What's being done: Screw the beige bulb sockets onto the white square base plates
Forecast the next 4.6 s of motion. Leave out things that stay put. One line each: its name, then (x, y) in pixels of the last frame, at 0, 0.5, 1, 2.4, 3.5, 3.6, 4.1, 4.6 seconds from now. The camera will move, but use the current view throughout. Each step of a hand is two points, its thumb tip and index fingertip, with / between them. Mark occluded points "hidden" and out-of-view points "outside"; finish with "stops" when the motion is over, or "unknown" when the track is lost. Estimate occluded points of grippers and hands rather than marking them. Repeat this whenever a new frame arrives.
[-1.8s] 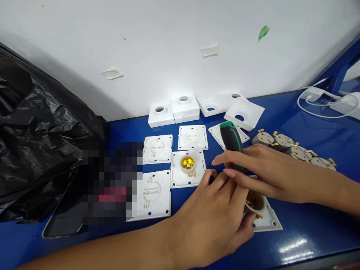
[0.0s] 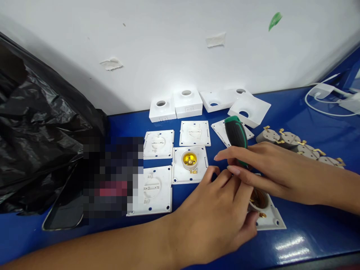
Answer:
left hand: (259, 212)/(250, 192) (259, 213)/(250, 190) (258, 211)/(251, 182) (258, 212)/(250, 183) (258, 212)/(250, 183) (258, 211)/(250, 183) (257, 212)/(251, 185) (257, 211)/(251, 181)

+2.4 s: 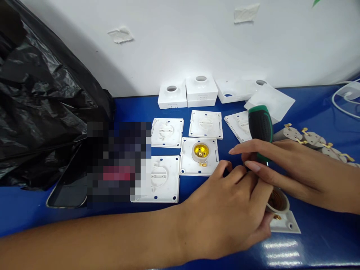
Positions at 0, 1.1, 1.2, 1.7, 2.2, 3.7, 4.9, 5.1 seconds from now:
left hand: (275, 213)/(267, 181) (275, 212)/(266, 181) (275, 212)/(266, 182) (272, 213)/(267, 183) (272, 211)/(268, 179) (271, 210)/(265, 181) (270, 207)/(266, 179) (269, 206)/(266, 180)
right hand: (249, 172)/(229, 163) (249, 172)/(229, 163) (250, 171)/(229, 162) (250, 170)/(231, 161) (249, 167)/(230, 160) (248, 166)/(230, 156) stops

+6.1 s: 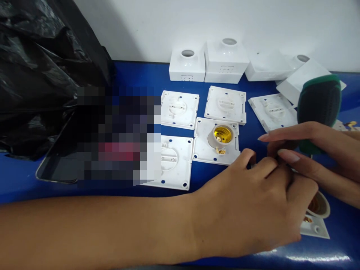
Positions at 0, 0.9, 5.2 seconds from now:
left hand: (302, 206)/(293, 176) (305, 205)/(298, 177) (319, 195)/(303, 185)

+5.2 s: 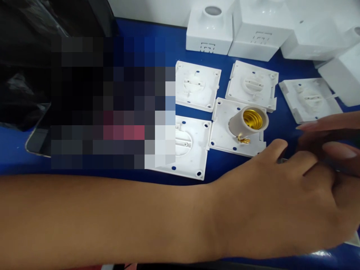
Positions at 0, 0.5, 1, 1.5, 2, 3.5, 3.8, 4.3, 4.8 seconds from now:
left hand: outside/(334, 185) outside/(335, 181) (347, 213)/(331, 178) (350, 214)/(334, 172) (346, 214)/(327, 172) (302, 207)/(295, 175) (304, 208)/(303, 177) (310, 209)/(328, 183) (320, 207)/(341, 189)

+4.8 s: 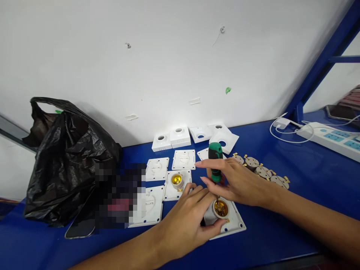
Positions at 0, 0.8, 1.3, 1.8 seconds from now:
green and black screwdriver: (216, 167) (218, 170) (213, 176) (207, 179)
right hand: (205, 180)/(194, 167) (204, 182)/(211, 155) (203, 188)/(206, 158) (207, 191)/(195, 168)

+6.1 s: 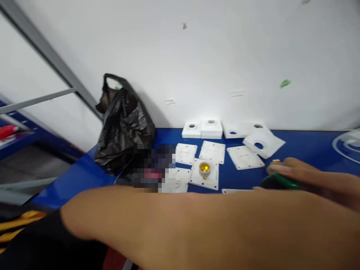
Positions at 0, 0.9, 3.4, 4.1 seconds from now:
green and black screwdriver: hidden (276, 183) (283, 189) (275, 181)

